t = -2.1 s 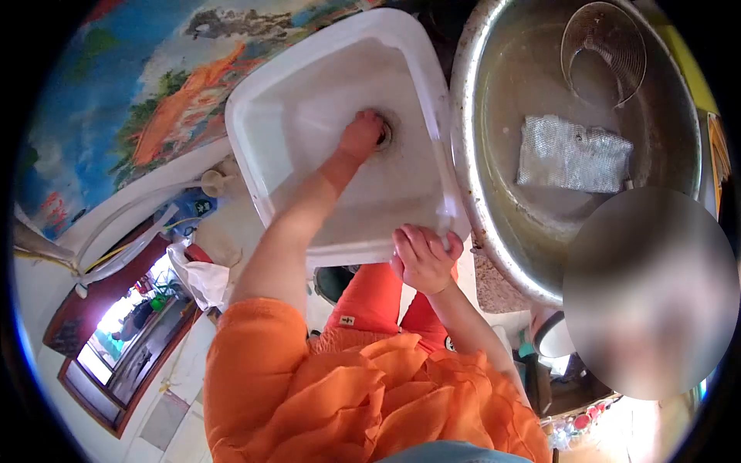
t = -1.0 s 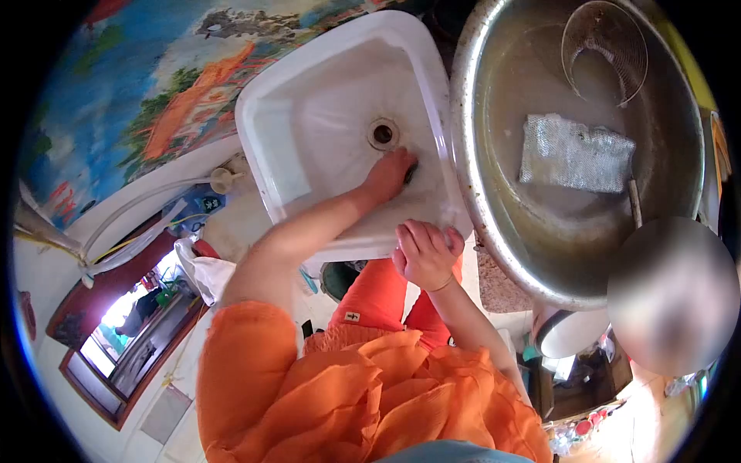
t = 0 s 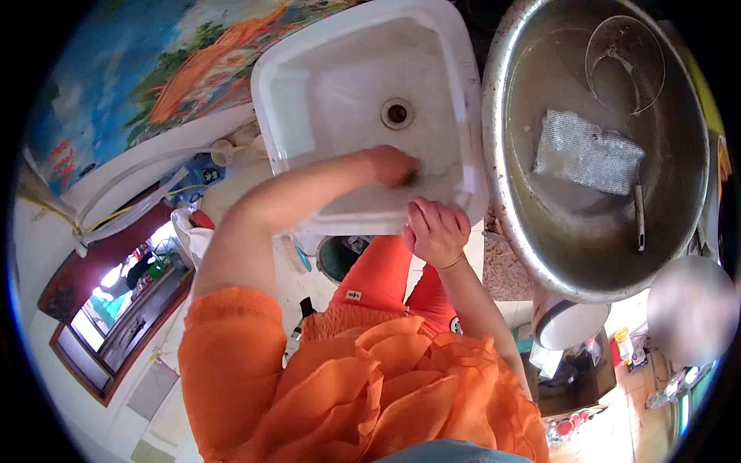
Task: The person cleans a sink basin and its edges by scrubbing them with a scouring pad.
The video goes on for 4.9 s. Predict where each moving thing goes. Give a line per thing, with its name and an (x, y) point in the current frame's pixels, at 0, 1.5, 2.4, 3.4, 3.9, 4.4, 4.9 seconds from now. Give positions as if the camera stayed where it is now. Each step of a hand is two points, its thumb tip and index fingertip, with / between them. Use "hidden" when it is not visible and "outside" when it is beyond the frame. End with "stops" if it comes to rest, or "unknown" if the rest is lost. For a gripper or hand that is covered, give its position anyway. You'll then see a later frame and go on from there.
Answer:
dark steel wool scouring pad: (411, 177) (380, 173) (359, 160) (371, 108) (367, 109) (368, 113) (370, 124)
left hand: (402, 178)/(409, 169) (288, 139)/(247, 117) (295, 141)/(250, 115) (282, 144)/(245, 117) stops
right hand: (413, 220)/(412, 205) (364, 173)/(368, 168) (270, 111)/(270, 91) (358, 108)/(368, 104) (352, 114)/(358, 111) (348, 118)/(355, 113) (349, 131)/(357, 127)

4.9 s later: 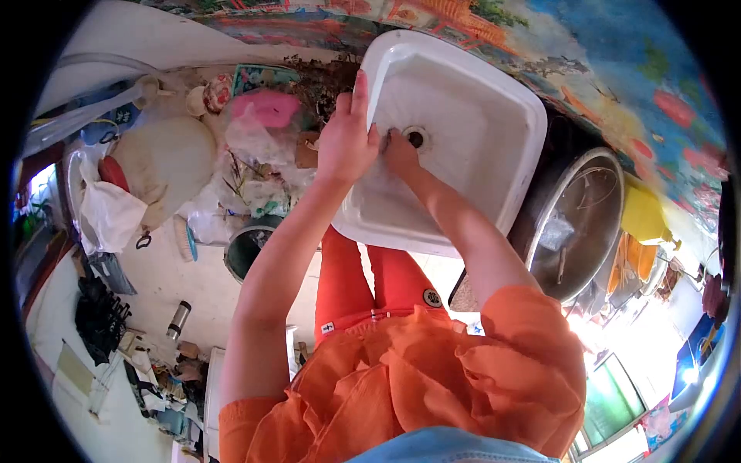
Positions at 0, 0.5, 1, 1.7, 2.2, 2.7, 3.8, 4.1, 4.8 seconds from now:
dark steel wool scouring pad: (389, 138) (358, 196) (350, 201) (407, 226) (389, 224) (368, 216) (399, 38) (396, 36) (440, 49)
left hand: (371, 125)/(358, 70) (374, 124)/(358, 73) (374, 126)/(359, 76) (377, 122)/(361, 71) (375, 118)/(361, 66) (378, 121)/(364, 73) (357, 174)/(339, 171) (360, 175)/(336, 171) (363, 147)/(341, 114)
right hand: (381, 138)/(384, 137) (356, 196)/(358, 194) (351, 215)/(357, 208) (405, 244)/(408, 227) (395, 251)/(391, 233) (375, 240)/(381, 217) (374, 48)/(382, 38) (380, 39)/(388, 38) (426, 49)/(427, 44)

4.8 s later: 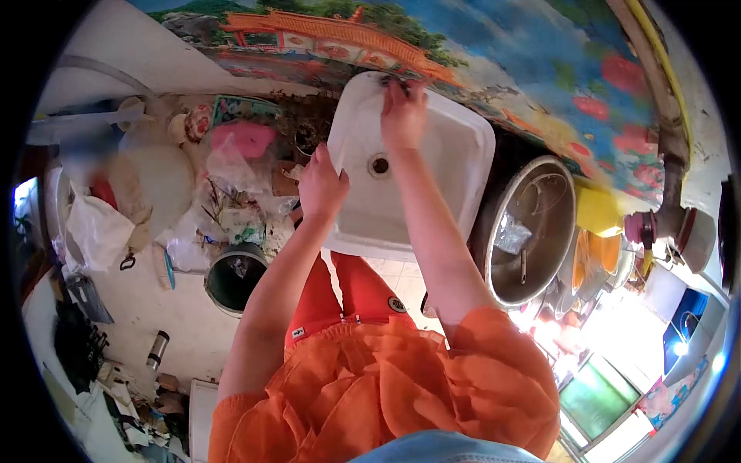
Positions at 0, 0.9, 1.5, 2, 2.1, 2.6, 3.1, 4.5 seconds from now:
dark steel wool scouring pad: (402, 87) (366, 75) (466, 122) (423, 125) (386, 115) (414, 112) (480, 169) (471, 199)
right hand: (391, 88)/(392, 84) (356, 84)/(357, 81) (454, 121)/(456, 118) (424, 134)/(423, 127) (400, 129)/(393, 122) (432, 125)/(428, 124) (480, 183)/(483, 176) (460, 201)/(481, 190)

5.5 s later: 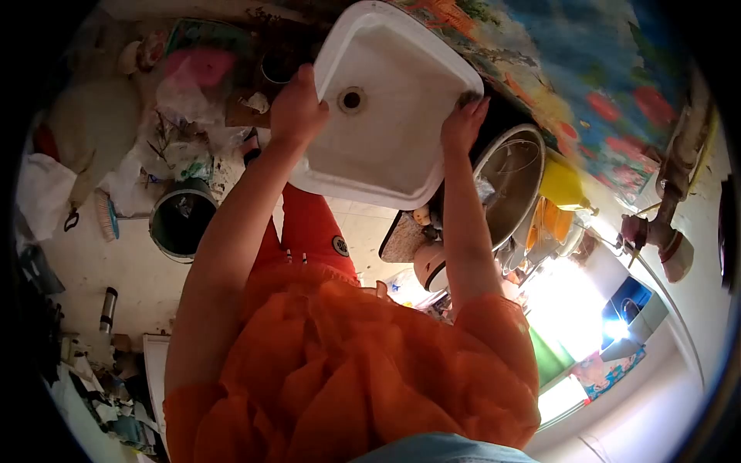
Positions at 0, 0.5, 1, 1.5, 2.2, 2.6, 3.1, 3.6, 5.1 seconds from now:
dark steel wool scouring pad: (468, 101) (427, 141) (417, 178) (422, 181) (415, 195) (401, 179) (425, 177) (411, 175) (440, 130)
left hand: (320, 100)/(310, 75) (320, 99)/(310, 75) (318, 97)/(309, 71) (318, 110)/(307, 80) (317, 100)/(303, 60) (318, 108)/(308, 77) (319, 101)/(307, 68) (320, 96)/(312, 72) (318, 97)/(311, 72)
right hand: (459, 107)/(480, 97) (423, 147)/(439, 132) (419, 184)/(419, 179) (422, 189)/(421, 184) (416, 200)/(417, 199) (406, 178)/(415, 169) (427, 185)/(428, 181) (415, 176)/(417, 174) (441, 139)/(444, 132)

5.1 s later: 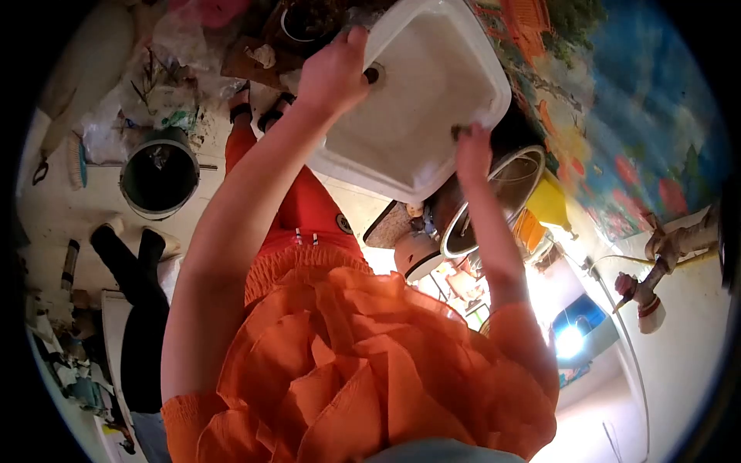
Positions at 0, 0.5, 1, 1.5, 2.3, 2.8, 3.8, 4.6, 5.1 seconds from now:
dark steel wool scouring pad: (460, 132) (407, 162) (437, 146) (459, 105) (419, 128) (422, 117) (422, 159) (449, 129) (471, 179)
right hand: (459, 142)/(462, 135) (410, 158)/(412, 162) (447, 145)/(449, 137) (456, 120)/(454, 114) (418, 132)/(419, 129) (426, 124)/(429, 119) (429, 166)/(430, 156) (455, 133)/(456, 128) (468, 178)/(477, 178)

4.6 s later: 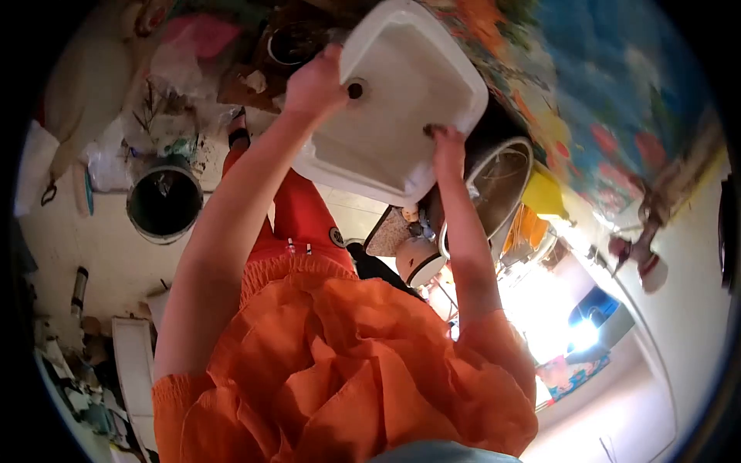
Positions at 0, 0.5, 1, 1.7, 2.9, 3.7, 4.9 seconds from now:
dark steel wool scouring pad: (431, 131) (458, 175) (479, 217) (479, 217) (479, 217) (479, 217) hidden
silver mesh dishcloth: hidden (459, 181) (476, 195) (491, 175) (419, 20) (322, 164) (465, 121)
left hand: (337, 87)/(335, 59) (336, 87)/(332, 55) (343, 87)/(340, 54) (341, 86)/(336, 56) (353, 80)/(341, 57) (375, 47)/(346, 27) (356, 76)/(332, 54)
right hand: (437, 134)/(437, 129) (460, 179)/(469, 178) (484, 196)/(482, 192) (492, 177)/(498, 170) (414, 28)/(431, 21) (331, 183)/(329, 166) (471, 135)/(471, 120)

